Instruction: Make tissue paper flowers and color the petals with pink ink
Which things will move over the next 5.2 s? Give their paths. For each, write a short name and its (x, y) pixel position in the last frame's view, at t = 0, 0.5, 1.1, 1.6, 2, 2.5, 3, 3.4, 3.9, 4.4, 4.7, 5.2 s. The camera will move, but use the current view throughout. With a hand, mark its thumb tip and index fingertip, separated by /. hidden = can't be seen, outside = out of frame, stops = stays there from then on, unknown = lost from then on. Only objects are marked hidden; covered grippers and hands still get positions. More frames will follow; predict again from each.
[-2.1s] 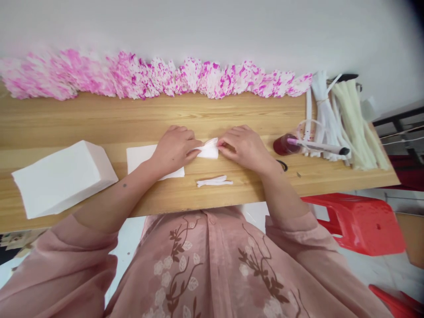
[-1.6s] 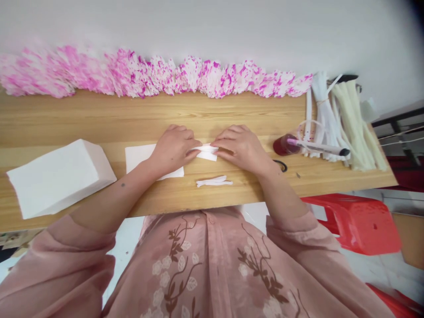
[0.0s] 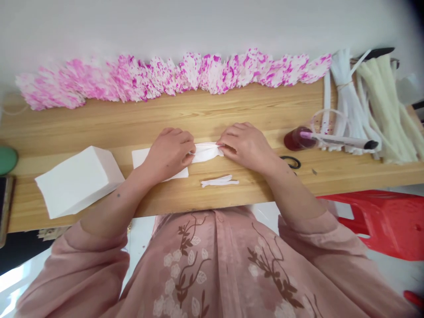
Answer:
left hand: (191, 153)/(191, 155) (189, 148)/(190, 152) (196, 153)/(197, 149) (191, 149)/(194, 150) (191, 144)/(193, 146) (197, 147)/(192, 154) (197, 148)/(196, 154) (188, 146)/(199, 142) (191, 148)/(190, 154) (192, 147)/(189, 157) (192, 148)/(189, 157) (195, 149)/(191, 155)

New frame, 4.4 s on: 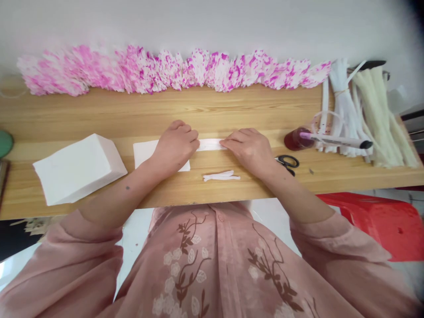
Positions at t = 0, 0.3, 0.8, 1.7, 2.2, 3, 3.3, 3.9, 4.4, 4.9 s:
left hand: (196, 141)/(192, 152) (196, 141)/(193, 151) (199, 143)/(195, 149) (197, 140)/(194, 144) (200, 143)/(195, 150) (197, 144)/(192, 150) (197, 144)/(193, 151) (192, 144)/(192, 147) (192, 144)/(192, 149) (209, 150)/(207, 146)

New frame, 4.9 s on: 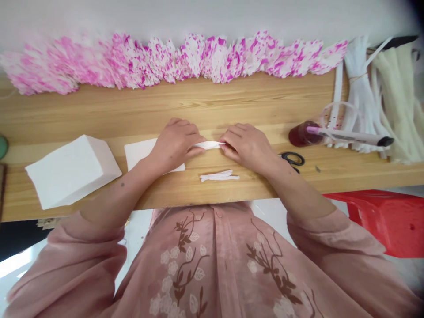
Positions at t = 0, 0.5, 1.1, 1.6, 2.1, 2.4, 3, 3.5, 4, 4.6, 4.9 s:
pleated white tissue sheet: (208, 145) (208, 146) (209, 147) (209, 146) (211, 145) (211, 143) (205, 144) (203, 144) (199, 143) stops
left hand: (205, 149)/(204, 144) (211, 152)/(210, 143) (205, 152)/(210, 145) (202, 147)/(204, 147) (202, 147)/(203, 146) (201, 147)/(203, 145) (204, 145)/(200, 148) (194, 143)/(197, 146) (186, 142)/(190, 147) (172, 113)/(189, 95) (192, 132)/(196, 110)
right hand: (222, 145)/(221, 145) (221, 144)/(223, 146) (222, 145)/(222, 146) (222, 145)/(221, 146) (222, 151)/(211, 138) (226, 144)/(214, 136) (206, 148)/(208, 142) (206, 145)/(205, 142) (203, 143)/(206, 143) (205, 145)/(204, 139) (205, 146)/(203, 140)

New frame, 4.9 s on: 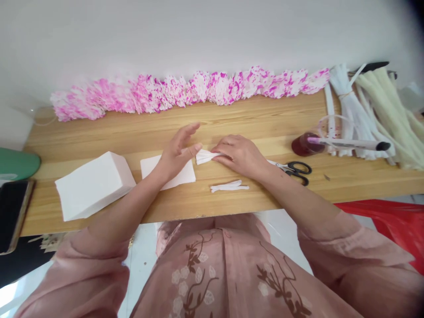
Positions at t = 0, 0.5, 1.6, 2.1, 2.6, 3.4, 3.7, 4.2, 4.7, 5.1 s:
pleated white tissue sheet: (205, 156) (210, 156) (216, 158) (217, 160) (212, 157) (207, 158) (216, 157) stops
left hand: (202, 146)/(205, 128) (205, 158)/(207, 154) (203, 157)/(205, 159) (205, 156)/(204, 162) (202, 156)/(204, 159) (210, 160)/(208, 153) (210, 157)/(208, 159) stops
right hand: (213, 158)/(211, 153) (213, 157)/(212, 153) (219, 150)/(214, 153) (221, 152)/(215, 156) (219, 159)/(216, 157) (214, 157)/(213, 157) (220, 157)/(219, 154) (224, 157)/(225, 156) (232, 156)/(226, 146) (224, 158)/(216, 149)

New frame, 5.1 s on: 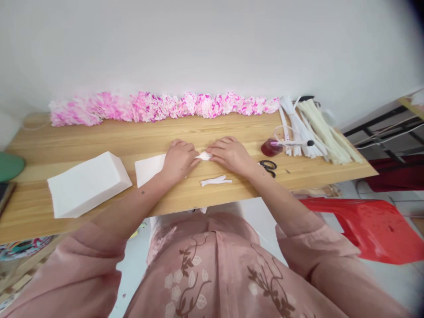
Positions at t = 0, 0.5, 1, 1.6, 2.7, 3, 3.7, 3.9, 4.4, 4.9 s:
right hand: (212, 158)/(205, 151) (216, 162)/(211, 141) (209, 151)/(207, 155) (210, 150)/(207, 153) (212, 154)/(210, 154) (212, 152)/(209, 155) (214, 157)/(208, 156) stops

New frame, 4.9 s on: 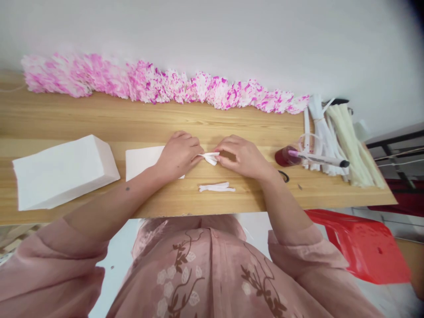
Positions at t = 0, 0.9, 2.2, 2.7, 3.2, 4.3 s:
pleated white tissue sheet: (209, 157) (204, 155) (198, 156) (201, 154) stops
left hand: (205, 156)/(202, 157) (202, 156)/(199, 158) (188, 141)/(187, 144) (191, 149)/(192, 151) (190, 148)/(189, 153) (188, 150)/(186, 156)
right hand: (217, 157)/(213, 155) (207, 158)/(206, 156) stops

